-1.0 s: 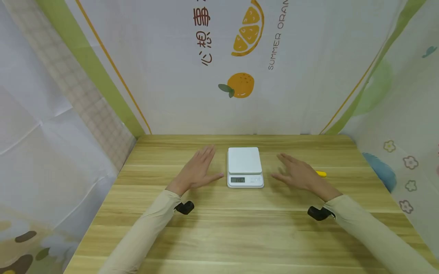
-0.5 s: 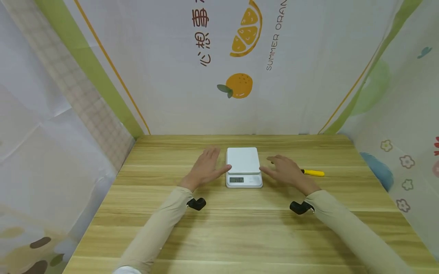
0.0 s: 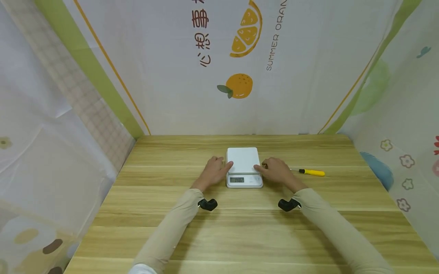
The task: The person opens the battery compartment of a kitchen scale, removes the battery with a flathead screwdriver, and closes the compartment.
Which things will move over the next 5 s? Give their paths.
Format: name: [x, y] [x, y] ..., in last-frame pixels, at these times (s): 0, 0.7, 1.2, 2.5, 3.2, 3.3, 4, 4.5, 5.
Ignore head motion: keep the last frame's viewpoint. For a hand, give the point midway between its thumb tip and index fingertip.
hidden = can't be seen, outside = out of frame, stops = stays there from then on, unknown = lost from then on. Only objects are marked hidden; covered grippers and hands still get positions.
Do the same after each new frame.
white kitchen scale: [244, 167] [244, 167] [244, 166] [244, 158] [246, 158] [247, 160] [246, 167] [246, 171] [246, 173]

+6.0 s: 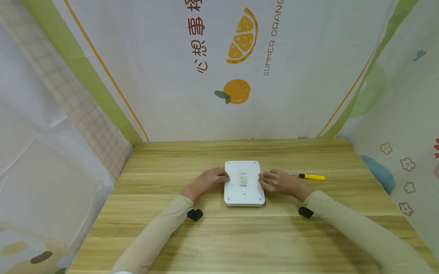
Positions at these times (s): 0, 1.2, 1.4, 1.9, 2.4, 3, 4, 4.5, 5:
white kitchen scale: [244, 183] [244, 183] [244, 183] [243, 180] [242, 175] stops
left hand: [223, 183] [226, 161] [225, 162] [218, 165] [215, 175] [217, 185] stops
right hand: [258, 179] [258, 201] [258, 201] [262, 188] [265, 169] [258, 160] [242, 174] [239, 181] [240, 185]

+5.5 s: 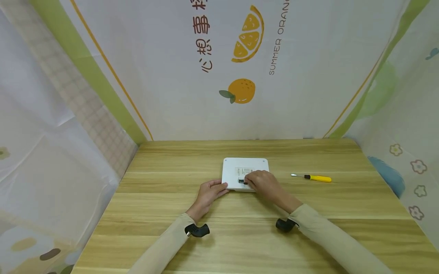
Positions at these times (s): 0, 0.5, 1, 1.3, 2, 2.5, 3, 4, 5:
white battery cover: [245, 177] [259, 162] [287, 158] [289, 162] stops
yellow-handled flathead screwdriver: [313, 177] [313, 177] [313, 177] [313, 177] [313, 177] [313, 177] [313, 177] [295, 162] [267, 170]
right hand: [242, 181] [259, 160] [288, 155] [289, 158] [297, 158] [312, 173] [316, 179] [294, 159] [263, 167]

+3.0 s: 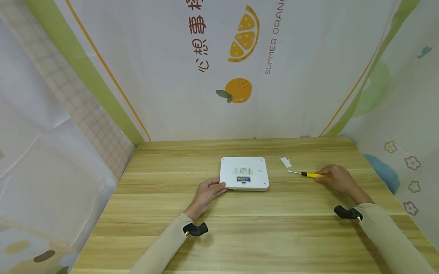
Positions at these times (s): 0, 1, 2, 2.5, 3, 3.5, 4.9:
yellow-handled flathead screwdriver: [310, 175] [291, 159] [264, 168] [259, 168] [268, 171] stops
right hand: [313, 177] [290, 157] [260, 166] [256, 166] [268, 167] [273, 171] [270, 169]

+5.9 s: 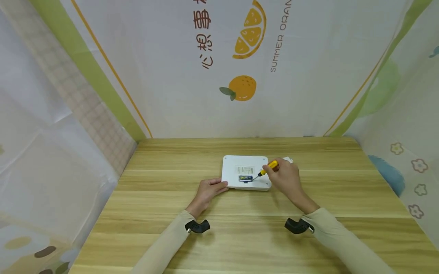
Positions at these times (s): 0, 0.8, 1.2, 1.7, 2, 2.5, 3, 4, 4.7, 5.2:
yellow-handled flathead screwdriver: [265, 170] [268, 172] [271, 174] [272, 177] [272, 177] [271, 177] [301, 165] [313, 175] [313, 176] [316, 179]
right hand: [263, 168] [268, 169] [273, 171] [274, 174] [274, 175] [274, 174] [305, 163] [315, 173] [314, 176] [300, 166]

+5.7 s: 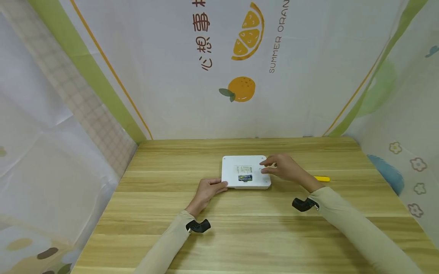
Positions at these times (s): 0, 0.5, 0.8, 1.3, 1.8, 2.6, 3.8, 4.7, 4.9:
blue and gold battery: [246, 176] [245, 177] [245, 176] [245, 176] [259, 166] [276, 173] [275, 174] hidden hidden
right hand: [257, 169] [246, 177] [246, 178] [246, 177] [261, 167] [277, 174] [272, 169] [240, 180] [240, 181]

